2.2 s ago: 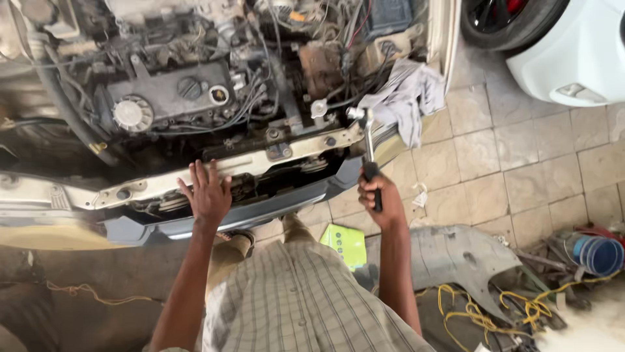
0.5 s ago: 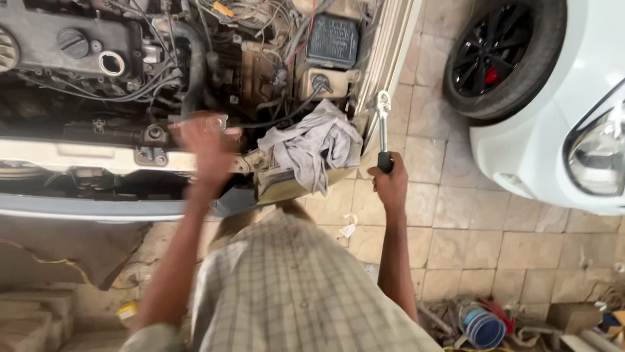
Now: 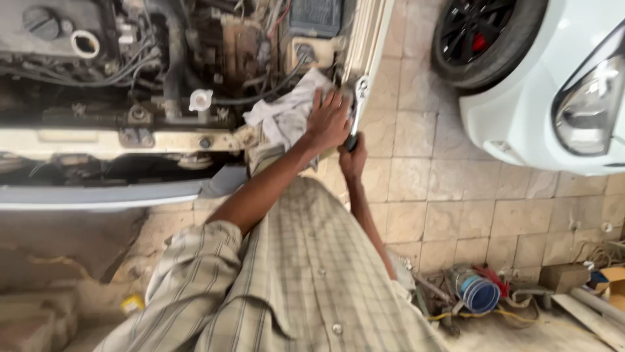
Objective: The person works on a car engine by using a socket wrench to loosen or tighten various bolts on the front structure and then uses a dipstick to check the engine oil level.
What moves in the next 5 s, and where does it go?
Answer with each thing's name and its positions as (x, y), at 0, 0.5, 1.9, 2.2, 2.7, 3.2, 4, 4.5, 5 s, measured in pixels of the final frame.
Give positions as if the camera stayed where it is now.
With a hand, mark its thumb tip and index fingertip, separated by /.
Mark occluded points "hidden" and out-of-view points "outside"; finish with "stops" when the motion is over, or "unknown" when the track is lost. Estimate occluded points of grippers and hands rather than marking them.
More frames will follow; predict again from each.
ratchet socket wrench with black grip: (356, 115) (359, 109) (356, 92) (355, 103) (349, 106) (342, 100) (336, 71) (338, 93) (333, 62)
light grey cloth rag: (291, 114) (278, 125) (295, 117) (295, 117) (289, 118) (279, 112) (302, 117) stops
left hand: (348, 119)/(345, 98) (321, 131)/(322, 116) (351, 118)/(340, 115) (345, 118)/(341, 101) (336, 133)/(328, 111) (322, 129)/(316, 101) (311, 78)/(314, 66) (318, 104)/(318, 94) (312, 63)/(318, 53)
right hand: (341, 144)/(350, 140) (344, 138)/(352, 134) (383, 45)/(400, 28) (364, 30)/(370, 14) (376, 32)/(389, 3) (377, 35)/(398, 5) (393, 40)/(404, 22) (387, 46)/(406, 18) (379, 38)/(392, 11)

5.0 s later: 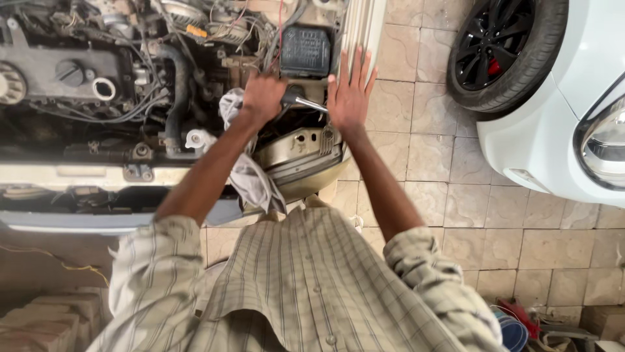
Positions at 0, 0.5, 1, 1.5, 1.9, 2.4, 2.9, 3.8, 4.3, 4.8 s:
ratchet socket wrench with black grip: (296, 100) (296, 112) (320, 142) (335, 135) (332, 140) (381, 99) (330, 146) (335, 146) (372, 71) (343, 139)
left hand: (274, 101)/(280, 91) (276, 111)/(279, 103) (322, 177)/(316, 175) (330, 99)/(321, 96) (340, 102)/(339, 96) (336, 103)/(327, 92) (328, 105)/(328, 98) stops
right hand: (332, 79)/(344, 53) (339, 108)/(353, 89) (312, 147)/(311, 147) (331, 139)/(329, 144) (325, 149)/(329, 148) (391, 105)/(394, 100) (324, 162)/(330, 163) (331, 160)/(335, 162) (388, 73)/(389, 71) (344, 156)/(348, 155)

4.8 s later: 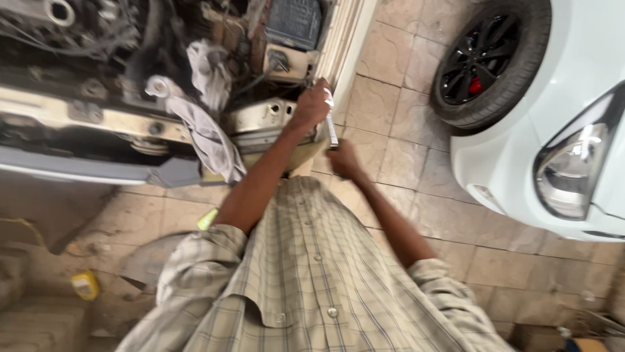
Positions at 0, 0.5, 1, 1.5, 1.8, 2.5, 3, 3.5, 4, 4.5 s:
ratchet socket wrench with black grip: (333, 135) (363, 67) (353, 126) (366, 71) (355, 122) (369, 72) (333, 142) (370, 83) (370, 99) (385, 113)
left hand: (326, 101)/(326, 91) (321, 102)/(323, 89) (331, 103)/(332, 96) (327, 100)/(325, 86) (332, 98)/(333, 93) (330, 96)/(330, 90) (333, 101)/(335, 102) (325, 114)/(324, 106) (328, 115)/(326, 103) (340, 103)/(342, 96)
right hand: (331, 152)/(335, 152) (378, 71)/(379, 66) (358, 137)/(360, 134) (379, 72)/(380, 66) (355, 137)/(362, 133) (383, 77)/(383, 72) (331, 155)/(338, 157) (378, 95)/(381, 88) (383, 102)/(381, 96) (396, 137)/(399, 124)

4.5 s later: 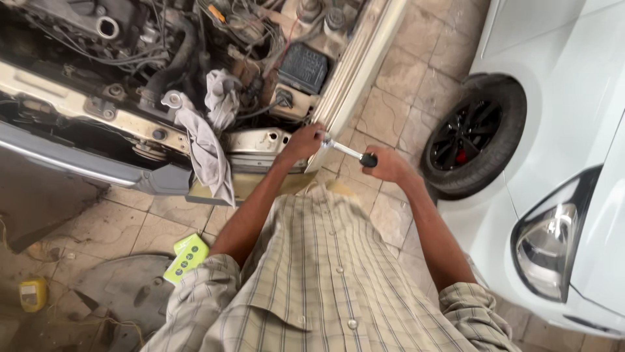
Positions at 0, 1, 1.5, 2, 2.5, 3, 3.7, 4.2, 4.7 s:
ratchet socket wrench with black grip: (357, 154) (389, 57) (382, 40) (383, 46) (385, 48) (387, 54) (380, 66) (379, 61) (371, 78)
left hand: (321, 139)/(323, 134) (349, 53)/(344, 51) (352, 51)/(344, 49) (354, 51)/(346, 51) (357, 51)/(350, 53) (355, 51)/(351, 46) (349, 47)/(348, 44) (346, 55)/(342, 48) (341, 63)/(340, 58)
right hand: (363, 175)/(367, 165) (402, 65)/(403, 60) (400, 45)/(397, 38) (399, 51)/(398, 46) (403, 53)/(402, 53) (398, 61)/(404, 62) (384, 79)/(390, 72) (386, 67)/(390, 62) (377, 87)/(380, 79)

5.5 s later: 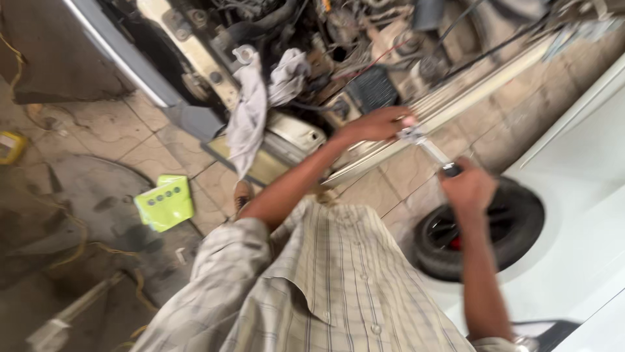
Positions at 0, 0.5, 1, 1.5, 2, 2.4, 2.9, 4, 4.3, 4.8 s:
ratchet socket wrench with black grip: (441, 159) (351, 180) (358, 154) (320, 102) (297, 70) (284, 9) outside outside outside outside
light grey cloth rag: (260, 98) (312, 48) (325, 60) (337, 50) stops
left hand: (412, 123)/(416, 120) (299, 97)/(298, 62) (307, 81)/(321, 71) (300, 44)/(315, 33) outside outside outside outside outside outside
right hand: (443, 169)/(455, 162) (337, 198)/(345, 205) (335, 170)/(336, 176) (294, 106)/(293, 111) (269, 74)/(270, 81) (260, 13)/(262, 22) outside outside outside outside

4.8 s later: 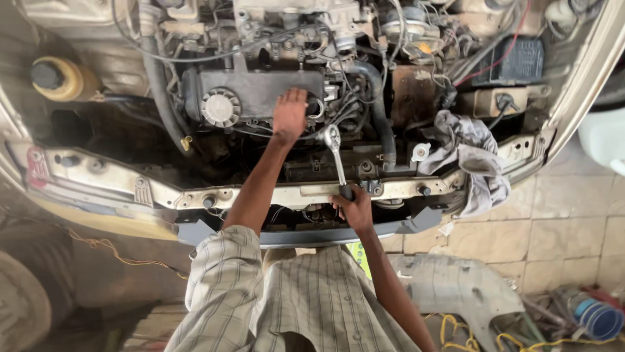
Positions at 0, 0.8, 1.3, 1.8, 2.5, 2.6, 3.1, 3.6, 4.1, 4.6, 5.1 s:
ratchet socket wrench with black grip: (341, 174) (352, 174) (354, 174) (353, 173) (353, 172) (355, 173) stops
left hand: (302, 110)/(300, 92) (309, 113)/(311, 101) (314, 111)/(317, 102) (316, 105)/(307, 110) (313, 102)/(303, 107) (313, 102)/(304, 107) (317, 111)/(308, 101) (317, 114)/(307, 106) (316, 107)/(310, 109) (315, 105)/(314, 118) (321, 107)/(306, 92)
right hand: (334, 196)/(339, 201) (342, 193)/(343, 194) (346, 193)/(346, 193) (345, 193)/(346, 194) (346, 194)/(346, 193) (346, 194)/(346, 193) (347, 194)/(348, 194) (348, 195)/(349, 194) stops

